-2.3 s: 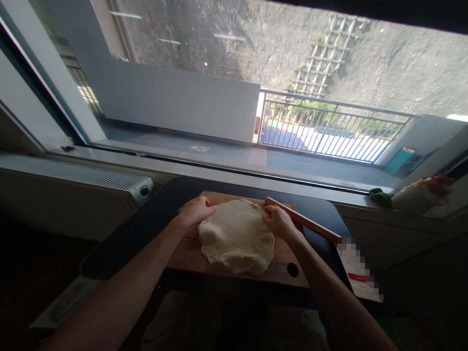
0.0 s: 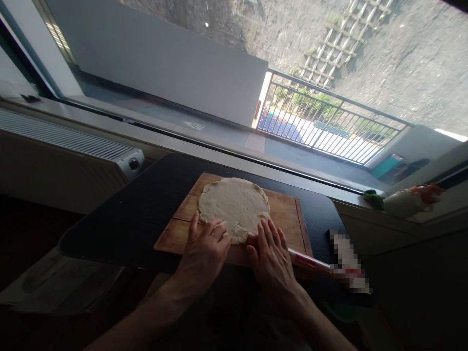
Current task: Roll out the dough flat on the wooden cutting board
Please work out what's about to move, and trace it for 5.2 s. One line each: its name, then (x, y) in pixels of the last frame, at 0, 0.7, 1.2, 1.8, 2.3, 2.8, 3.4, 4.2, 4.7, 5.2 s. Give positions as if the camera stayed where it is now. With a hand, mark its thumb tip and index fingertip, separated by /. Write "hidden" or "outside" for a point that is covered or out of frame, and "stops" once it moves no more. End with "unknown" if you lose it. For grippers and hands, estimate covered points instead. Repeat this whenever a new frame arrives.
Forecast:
flat sheet of pale dough: (233, 208) (236, 206) (237, 205) (237, 206) (236, 204) (236, 204) (235, 205) (237, 196) (243, 209) (236, 225)
wooden rolling pin: (295, 256) (309, 247) (309, 245) (305, 226) (301, 225) (299, 212) (300, 215) (302, 204) (314, 207) (313, 213)
left hand: (228, 244)/(235, 240) (236, 224)/(227, 218) (244, 236)/(253, 225) (247, 237)/(256, 235) (254, 238)/(261, 238) (253, 240)/(261, 240) (259, 235)/(266, 233) (255, 200)/(255, 201) (259, 239)/(262, 234) (220, 202)/(211, 200)
right hand: (253, 236)/(259, 217) (259, 222)/(262, 211) (262, 217)/(266, 206) (271, 207)/(271, 204) (271, 204)/(270, 200) (273, 197)/(271, 198) (268, 201)/(269, 191) (275, 189)/(272, 191) (288, 203)/(283, 202) (286, 206)/(278, 201)

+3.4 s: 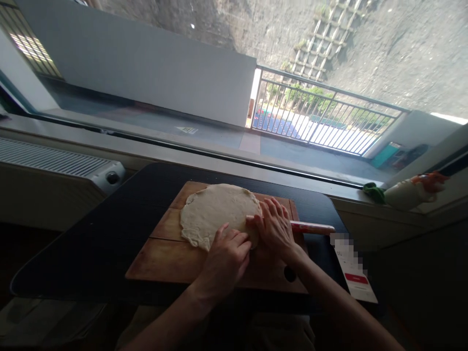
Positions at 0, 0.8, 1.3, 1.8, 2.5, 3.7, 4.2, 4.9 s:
flat sheet of pale dough: (220, 216) (220, 207) (226, 223) (226, 237) (213, 218) (208, 219) (209, 218) (211, 216)
wooden rolling pin: (290, 225) (290, 212) (303, 213) (301, 219) (295, 235) (291, 230) (289, 218) (306, 219)
left hand: (248, 249)/(257, 246) (241, 210)/(243, 211) (244, 258)/(250, 250) (206, 214)/(196, 212) (232, 240)/(235, 239) (234, 257)/(241, 245) (239, 248)/(240, 245) (243, 225)/(243, 224)
right hand: (258, 208)/(260, 196) (266, 194)/(263, 195) (280, 208)/(275, 207) (278, 212)/(269, 207) (260, 228)/(257, 217) (253, 207)/(253, 200) (254, 195)/(257, 191) (291, 216)/(284, 205)

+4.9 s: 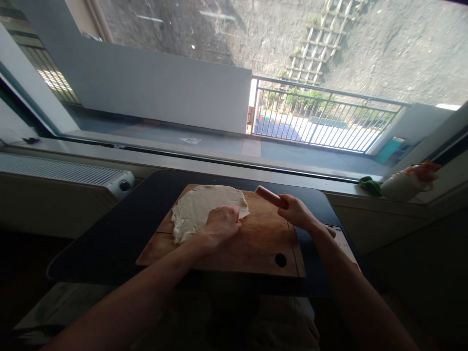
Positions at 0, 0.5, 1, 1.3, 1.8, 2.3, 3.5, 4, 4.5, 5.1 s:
flat sheet of pale dough: (207, 212) (206, 214) (213, 221) (211, 228) (218, 227) (215, 219) (217, 223) (212, 226) (214, 228) (209, 215)
wooden rolling pin: (295, 212) (293, 217) (289, 226) stops
left hand: (236, 219)/(236, 219) (249, 215)/(241, 215) (212, 254)/(219, 245) (187, 232)/(178, 226) (200, 214)/(199, 211) (215, 255)/(218, 257) (196, 218)/(195, 218) (173, 232)/(171, 230) (210, 200)/(206, 198) (224, 214)/(226, 218)
right hand: (281, 210)/(274, 201) (278, 215)/(273, 208) (274, 234)/(263, 223) (257, 218)/(256, 215) (255, 221)/(253, 217) (255, 217)/(254, 211) (255, 218)/(253, 214) (255, 219)/(254, 215) (255, 218)/(254, 216) (258, 209)/(261, 220)

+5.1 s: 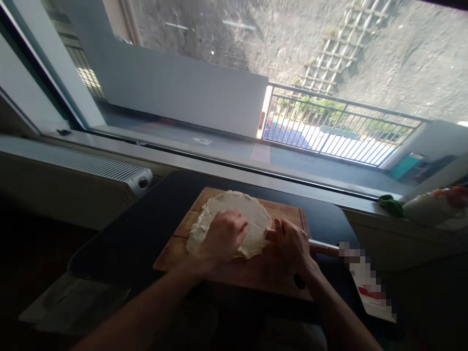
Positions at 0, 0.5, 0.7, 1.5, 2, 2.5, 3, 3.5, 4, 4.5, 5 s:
flat sheet of pale dough: (229, 223) (228, 224) (229, 224) (227, 226) (226, 225) (227, 226) (228, 225) (231, 226) (230, 223) (225, 225) (231, 197)
wooden rolling pin: (309, 245) (303, 245) (304, 246) (297, 232) (295, 236) (296, 237) (300, 232) (318, 249) (310, 247) (292, 229) (292, 229)
left hand: (244, 224)/(245, 228) (236, 256)/(240, 258) (238, 256)/(239, 262) (240, 269)/(249, 260) (238, 269)/(249, 261) (237, 269)/(249, 262) (252, 258)/(254, 257) (252, 249)/(255, 249) (248, 242)/(249, 243) (252, 251)/(249, 229) (219, 180)/(223, 178)
right hand: (278, 222)/(279, 233) (273, 219)/(271, 223) (274, 221)/(273, 230) (271, 211)/(273, 206) (272, 215)/(272, 209) (274, 214)/(272, 210) (275, 211)/(274, 204) (292, 251)/(280, 237) (300, 251)/(284, 245) (267, 225)/(252, 219) (271, 199)/(265, 195)

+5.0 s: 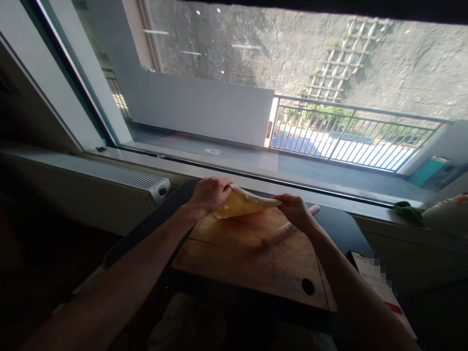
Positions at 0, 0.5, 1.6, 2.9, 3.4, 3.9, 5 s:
flat sheet of pale dough: (240, 203) (235, 234) (244, 230) stops
wooden rolling pin: (292, 226) (292, 226) (292, 226) (304, 247) (303, 237) (303, 245) (310, 252)
left hand: (229, 188)/(233, 186) (202, 214)/(208, 214) (225, 208)/(226, 201) (248, 264)/(255, 260) (248, 264)/(256, 259) (248, 265)/(256, 260) (247, 261)/(254, 252)
right hand: (278, 204)/(271, 200) (260, 230)/(254, 227) (273, 211)/(273, 206) (278, 218)/(278, 210) (281, 221)/(284, 212) (279, 224)/(283, 218) (275, 242)/(279, 228)

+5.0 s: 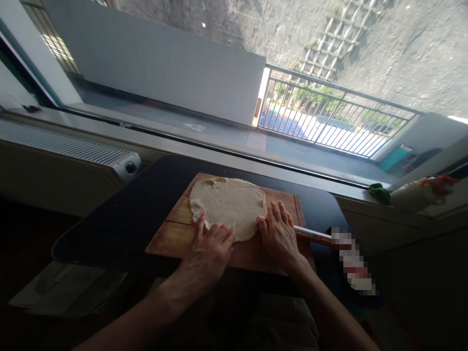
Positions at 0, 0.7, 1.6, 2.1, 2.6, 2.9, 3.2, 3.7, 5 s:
wooden rolling pin: (302, 233) (303, 225) (300, 246) (290, 233) (291, 249) (291, 239) (288, 222) (286, 207) (288, 203)
left hand: (233, 242)/(240, 233) (228, 244)/(233, 231) (227, 248)/(235, 235) (224, 248)/(232, 236) (224, 246)/(232, 237) (223, 246)/(230, 236) (224, 245)/(230, 238) (243, 240)/(246, 233) (253, 234)/(254, 230)
right hand: (263, 223)/(266, 208) (264, 210)/(270, 201) (265, 251)/(258, 228) (255, 236)/(257, 216) (249, 264)/(253, 231) (250, 243)/(256, 219) (258, 206)/(264, 196) (266, 181)/(270, 177) (262, 195)/(263, 185)

